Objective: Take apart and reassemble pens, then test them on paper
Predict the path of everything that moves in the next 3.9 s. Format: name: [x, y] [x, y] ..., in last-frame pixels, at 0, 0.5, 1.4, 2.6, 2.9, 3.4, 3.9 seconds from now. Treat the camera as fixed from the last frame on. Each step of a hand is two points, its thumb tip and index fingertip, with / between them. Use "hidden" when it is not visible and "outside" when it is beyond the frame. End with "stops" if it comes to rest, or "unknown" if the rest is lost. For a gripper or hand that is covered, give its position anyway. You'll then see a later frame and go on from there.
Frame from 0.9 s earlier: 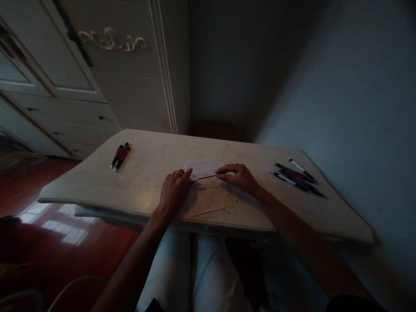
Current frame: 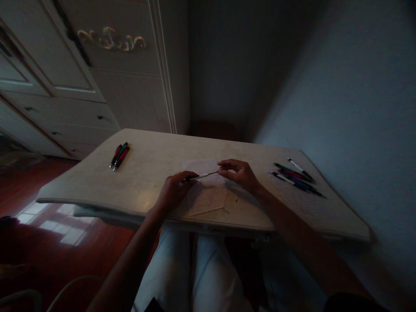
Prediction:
black pen grip section: [227, 167] [227, 169] [238, 171] [236, 170] [233, 173] [241, 166] [241, 167]
right hand: [219, 173]/[217, 165] [217, 176]/[216, 167] [229, 174]/[227, 174] [226, 171]/[225, 172] [223, 175]/[223, 176] [219, 179]/[218, 180] [248, 157]/[250, 157]

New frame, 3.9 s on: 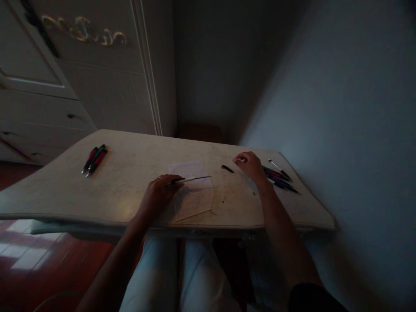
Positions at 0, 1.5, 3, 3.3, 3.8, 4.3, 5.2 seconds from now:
black pen grip section: [227, 169] [215, 167] [200, 178] [199, 177] [199, 178] stops
right hand: [234, 159]/[235, 159] [218, 167]/[216, 166] [203, 180]/[201, 176] [202, 181]/[200, 176] [202, 180]/[200, 178] [201, 182]/[199, 180] [199, 182]/[197, 182]

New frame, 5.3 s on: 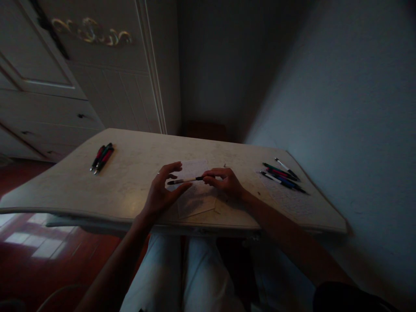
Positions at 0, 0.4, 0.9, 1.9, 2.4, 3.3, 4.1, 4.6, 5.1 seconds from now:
white pen barrel with black clip: [183, 181] [187, 178] stops
left hand: [189, 183]/[181, 165] [183, 176]/[183, 181] [185, 178]/[178, 163] [183, 180]/[180, 164] [184, 179]/[182, 169] [181, 174]/[183, 180] [187, 180]/[179, 165] [184, 179]/[185, 176] [184, 179]/[183, 175]
right hand: [203, 179]/[201, 180] [206, 178]/[204, 177] [206, 176]/[204, 176] [207, 175]/[205, 175] [207, 176]/[206, 176] [208, 176]/[206, 176] [208, 176]/[205, 176] [207, 178]/[206, 178] [210, 174]/[206, 168]

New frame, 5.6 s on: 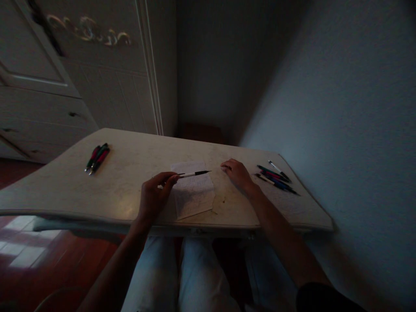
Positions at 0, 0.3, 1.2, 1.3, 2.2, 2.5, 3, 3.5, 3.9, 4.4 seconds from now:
small pen tip cone: [222, 166] [214, 167] [210, 172] [210, 171] [209, 172] [209, 174] [209, 173] [212, 169] stops
left hand: [177, 176]/[177, 176] [175, 175]/[175, 175] [174, 175]/[175, 175] [174, 175]/[175, 175] [178, 179]/[177, 176] [179, 179]/[177, 177] [177, 178]/[176, 176] [178, 175]/[179, 173] [182, 178]/[176, 166] [180, 175]/[175, 166]
right hand: [223, 168]/[219, 168] [215, 168]/[213, 167] [212, 174]/[211, 170] [212, 174]/[211, 170] [210, 174]/[210, 172] [212, 169]/[209, 177] [209, 176]/[209, 174] [211, 172]/[212, 171] stops

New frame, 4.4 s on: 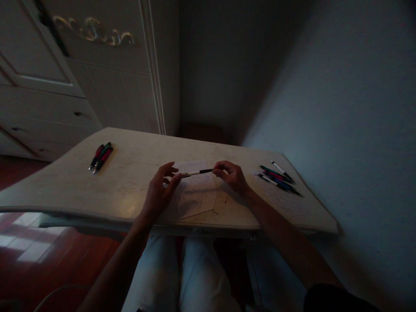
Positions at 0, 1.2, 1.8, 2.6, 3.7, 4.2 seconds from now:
white pen barrel with black clip: [189, 174] [189, 178] [186, 178] [166, 181] [169, 173] [175, 173]
black pen grip section: [205, 171] [205, 176] [202, 180] [178, 194] [183, 184] [180, 195]
small pen tip cone: [214, 170] [211, 176] [200, 187] [184, 203] [190, 189] [183, 202]
left hand: [181, 175]/[177, 165] [183, 181]/[184, 178] [181, 180]/[179, 173] [160, 164]/[159, 172] [159, 164]/[166, 167] [172, 162]/[176, 167]
right hand: [213, 171]/[214, 170] [209, 175]/[209, 181] [207, 177]/[207, 187] [216, 166]/[210, 177] [214, 168]/[210, 177] [207, 174]/[204, 179]

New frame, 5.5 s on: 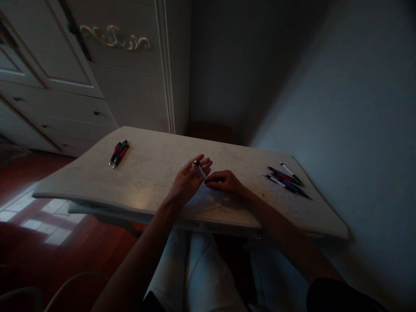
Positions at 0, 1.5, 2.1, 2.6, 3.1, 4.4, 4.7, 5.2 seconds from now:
white pen barrel with black clip: [200, 169] [232, 171] [232, 171] [233, 169] [233, 170] [235, 168] stops
black pen grip section: [207, 181] [220, 177] [220, 177] [221, 177] [221, 177] [224, 176] stops
left hand: [198, 163]/[201, 158] [189, 183]/[194, 178] [190, 183]/[193, 177] stops
right hand: [206, 185]/[206, 184] [215, 178]/[216, 179] [215, 177]/[216, 178] [218, 177]/[218, 179] [217, 178]/[218, 180] [220, 175]/[221, 178] stops

